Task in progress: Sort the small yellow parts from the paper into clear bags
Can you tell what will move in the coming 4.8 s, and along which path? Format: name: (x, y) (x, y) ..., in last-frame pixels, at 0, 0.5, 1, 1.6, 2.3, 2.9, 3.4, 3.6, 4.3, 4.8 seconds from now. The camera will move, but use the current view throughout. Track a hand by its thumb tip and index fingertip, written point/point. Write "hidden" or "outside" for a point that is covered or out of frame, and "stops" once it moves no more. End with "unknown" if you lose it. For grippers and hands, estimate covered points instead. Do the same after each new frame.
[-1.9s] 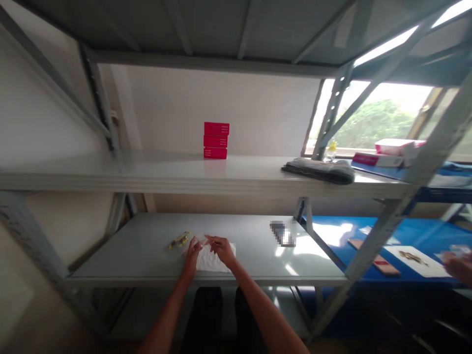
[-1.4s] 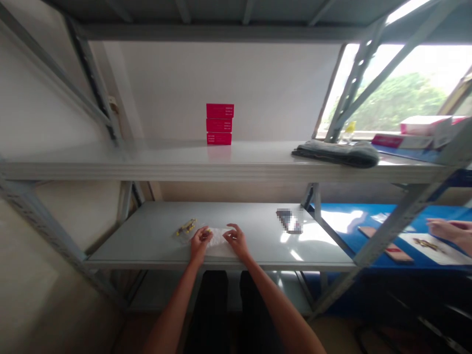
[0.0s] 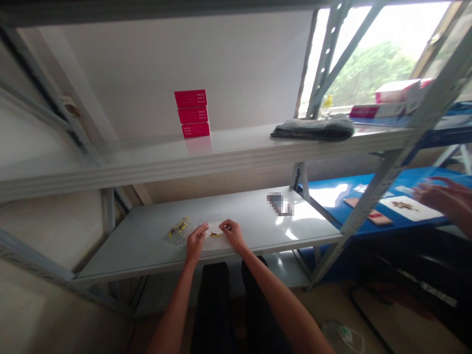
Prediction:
small clear plastic bag: (214, 228) (233, 222) (240, 217) stops
small clear plastic bag: hidden hidden (186, 229) (195, 230) (200, 234) (199, 236) (199, 235) stops
left hand: (206, 232)/(207, 224) (194, 236)/(197, 227) (186, 229)/(187, 226) (195, 230)/(192, 227) (201, 232)/(200, 231) (201, 233)/(202, 233) (201, 234)/(201, 233) (202, 235)/(201, 234) (201, 235)/(199, 234) (195, 229)/(194, 225)
right hand: (221, 225)/(221, 228) (240, 215)/(232, 229) (222, 223)/(221, 233) (200, 235)/(198, 233) (205, 232)/(200, 232) (205, 233)/(201, 235) (204, 234)/(201, 235) (203, 237)/(201, 237) (204, 235)/(202, 229) (208, 233)/(200, 230)

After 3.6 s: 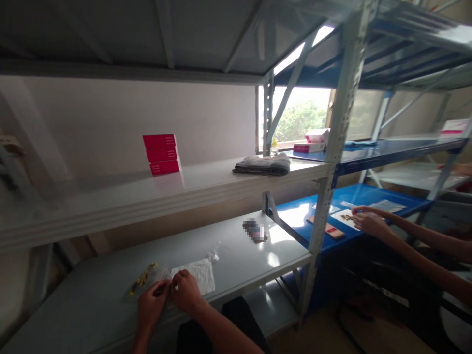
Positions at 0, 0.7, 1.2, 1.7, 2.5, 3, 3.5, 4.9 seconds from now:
small clear plastic bag: (170, 284) (172, 281) (168, 280) (167, 280) (176, 275) (185, 280) (206, 256) hidden
left hand: (171, 284)/(170, 283) (170, 285)/(168, 284) (163, 278)/(163, 272) (162, 278)/(158, 273) (164, 282)/(159, 266) (185, 294)/(182, 285) (177, 286)/(178, 287) (171, 281)/(173, 279)
right hand: (173, 286)/(171, 286) (174, 284)/(172, 275) (179, 279)/(170, 278) (182, 274)/(177, 270) (187, 269)/(182, 270) (195, 263)/(193, 263) (209, 255)/(211, 252) (175, 280)/(173, 285)

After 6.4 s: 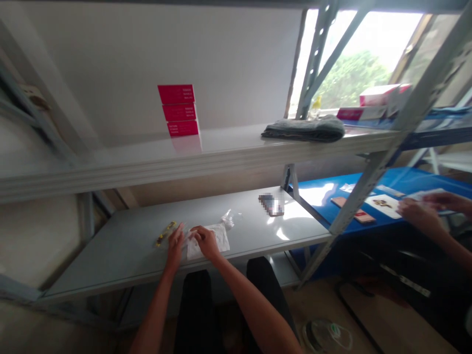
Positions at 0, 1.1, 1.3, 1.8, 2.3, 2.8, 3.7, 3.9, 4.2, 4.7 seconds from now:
small clear plastic bag: (187, 236) (201, 229) (202, 229) (205, 231) (229, 218) (232, 215) hidden hidden hidden hidden
small clear plastic bag: hidden hidden hidden hidden hidden (175, 239) (189, 239) (189, 240) (185, 240) (184, 236)
left hand: (184, 233)/(186, 227) (196, 223)/(192, 219) (197, 222)/(193, 218) (199, 233)/(200, 228) (183, 236)/(185, 229) (170, 238)/(170, 236) (189, 240)/(189, 238) (190, 241)/(191, 243) (183, 239)/(185, 240) (182, 235)/(183, 229)
right hand: (196, 233)/(191, 234) (211, 231)/(207, 230) (210, 230)/(207, 230) (210, 228)/(208, 229) (227, 217)/(227, 216) (228, 222)/(226, 221) (190, 236)/(189, 240) (191, 235)/(191, 243) (190, 240)/(190, 246) (192, 233)/(188, 237)

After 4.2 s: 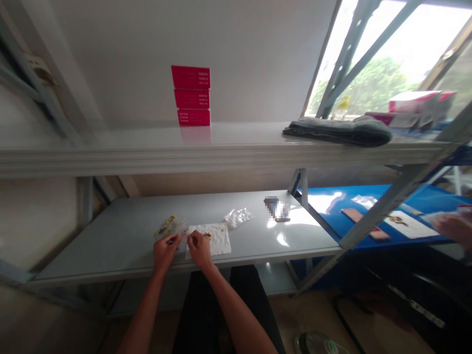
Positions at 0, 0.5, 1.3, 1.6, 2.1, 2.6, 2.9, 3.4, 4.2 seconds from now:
small clear plastic bag: (184, 237) (183, 233) (201, 225) (202, 224) (223, 220) (233, 217) hidden hidden hidden
small clear plastic bag: hidden hidden hidden hidden hidden (176, 232) (177, 230) (184, 237) (195, 235)
left hand: (183, 236)/(184, 237) (181, 232)/(182, 225) (195, 218)/(193, 211) (198, 216)/(193, 209) (182, 221)/(181, 219) (173, 232)/(174, 232) (173, 231)/(173, 224) (181, 237)/(182, 233) (197, 237)/(199, 233)
right hand: (189, 237)/(188, 244) (192, 231)/(188, 234) (210, 228)/(208, 228) (209, 228)/(207, 228) (219, 220)/(216, 222) (234, 220)/(231, 217) (201, 237)/(196, 237) (190, 239)/(187, 239) (197, 231)/(192, 232)

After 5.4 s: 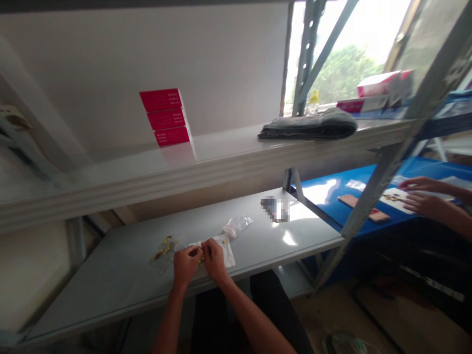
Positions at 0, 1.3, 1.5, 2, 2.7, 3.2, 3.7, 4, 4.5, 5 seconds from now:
small clear plastic bag: (201, 254) (194, 243) (197, 239) (199, 243) (229, 229) hidden hidden hidden hidden hidden
bunch of empty clear bags: hidden hidden hidden hidden hidden (234, 227) (232, 227) (232, 229) (241, 225) (244, 225)
left hand: (199, 248)/(202, 252) (189, 236)/(185, 229) (192, 233)/(188, 226) (194, 242)/(191, 238) (191, 250)/(192, 248) (190, 251)/(193, 248) (190, 252)/(194, 248) (190, 252)/(194, 249) (189, 252)/(193, 249) (188, 261)/(188, 259)
right hand: (204, 245)/(205, 254) (207, 246)/(205, 236) (206, 245)/(202, 243) (205, 244)/(202, 245) (227, 226)/(227, 225) (236, 248)/(233, 249) (225, 234)/(219, 232) (235, 234)/(233, 231) (246, 218)/(247, 217) (227, 243)/(227, 242)

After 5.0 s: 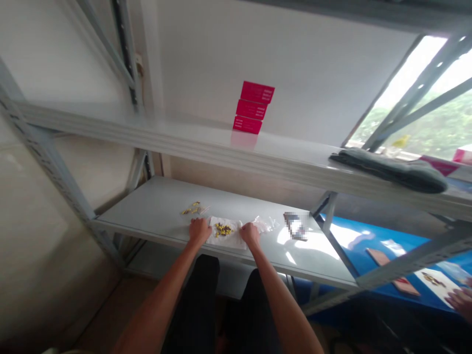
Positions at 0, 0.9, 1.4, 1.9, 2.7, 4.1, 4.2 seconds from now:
white paper tissue: (226, 232) (233, 228) (237, 230) stops
left hand: (207, 226)/(207, 225) (217, 222)/(221, 219) (201, 215)/(203, 214) (198, 212)/(198, 207) (205, 214)/(204, 213) (208, 218)/(208, 218) (208, 217)/(209, 216)
right hand: (243, 230)/(242, 230) (248, 228)/(243, 225) (253, 230)/(249, 224) (232, 230)/(224, 226) (209, 221)/(205, 221) (213, 223)/(213, 218) (214, 221)/(215, 214)

